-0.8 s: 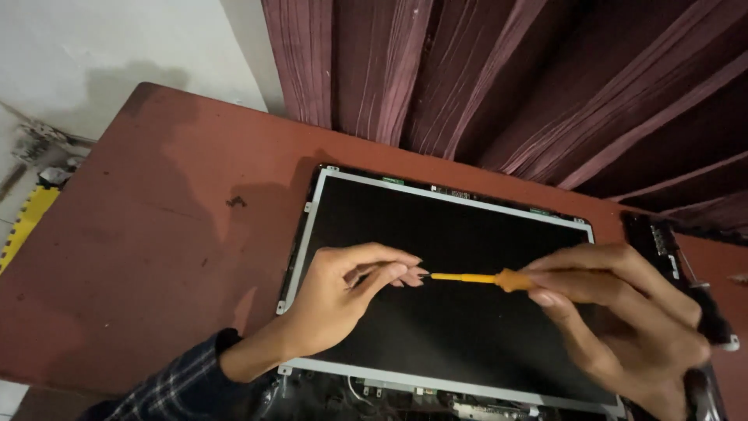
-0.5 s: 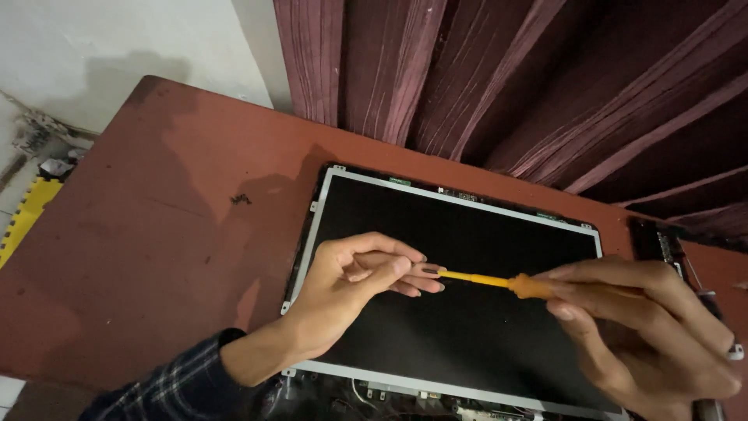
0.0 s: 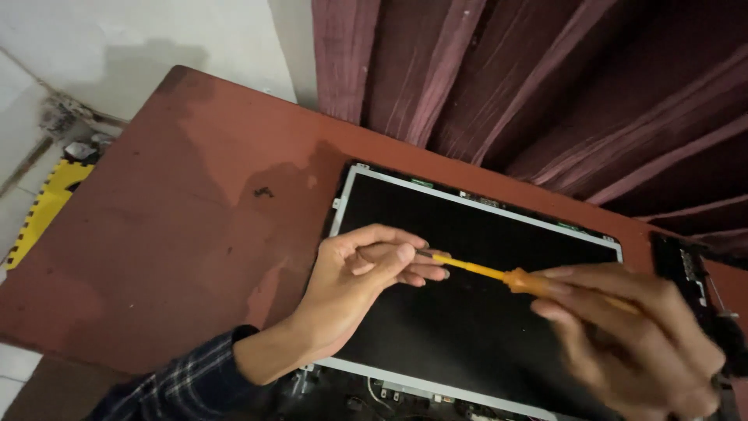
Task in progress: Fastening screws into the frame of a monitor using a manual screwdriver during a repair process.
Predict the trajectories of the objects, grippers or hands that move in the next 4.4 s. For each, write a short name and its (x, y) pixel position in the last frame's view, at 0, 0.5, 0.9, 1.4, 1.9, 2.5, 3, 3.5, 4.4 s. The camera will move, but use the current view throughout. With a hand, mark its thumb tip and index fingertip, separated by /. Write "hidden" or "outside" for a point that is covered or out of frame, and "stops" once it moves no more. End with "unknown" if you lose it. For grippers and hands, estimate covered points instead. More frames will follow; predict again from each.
yellow-orange screwdriver with red cap: (528, 283) (391, 133) (359, 150) (370, 163) (372, 163) (351, 159) (343, 162) (327, 153) (345, 167)
small black screw: (421, 251) (311, 144) (315, 172) (324, 194) (324, 192) (321, 192) (319, 198) hidden hidden
left hand: (412, 250)/(427, 247) (314, 148)/(322, 148) (327, 193)/(325, 170) (328, 198)/(325, 174) (330, 198)/(326, 175) (331, 197)/(327, 180) (325, 200)/(325, 189) (355, 171)/(322, 105) (355, 189)/(330, 126)
right hand: (532, 297)/(550, 280) (401, 139)/(422, 109) (372, 148)/(384, 115) (379, 165)/(386, 126) (379, 163)/(387, 128) (355, 159)/(356, 114) (342, 164)/(338, 120) (312, 171)/(347, 122) (324, 148)/(350, 138)

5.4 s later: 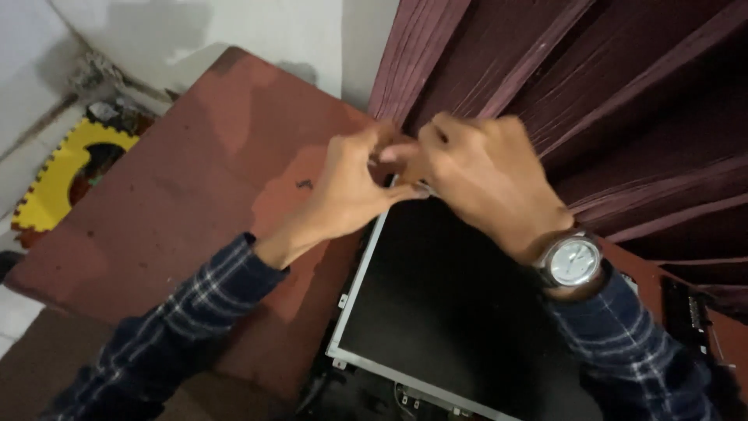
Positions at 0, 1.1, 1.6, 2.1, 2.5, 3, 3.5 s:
yellow-orange screwdriver with red cap: (408, 175) (413, 178) (434, 196) (651, 385) (705, 400) (688, 419) (622, 401)
small black screw: hidden hidden hidden hidden (598, 362) (575, 375) (507, 360)
left hand: (435, 189)/(417, 146) (427, 196)/(411, 115) (416, 180)/(411, 110) (539, 346)/(561, 333) (603, 378)/(610, 360) (564, 387)/(587, 360) (515, 374)/(528, 348)
right hand: (393, 157)/(434, 150) (394, 167)/(436, 159) (426, 183)/(439, 174) (652, 388)/(652, 380) (704, 397)/(712, 391) outside (636, 419)/(632, 402)

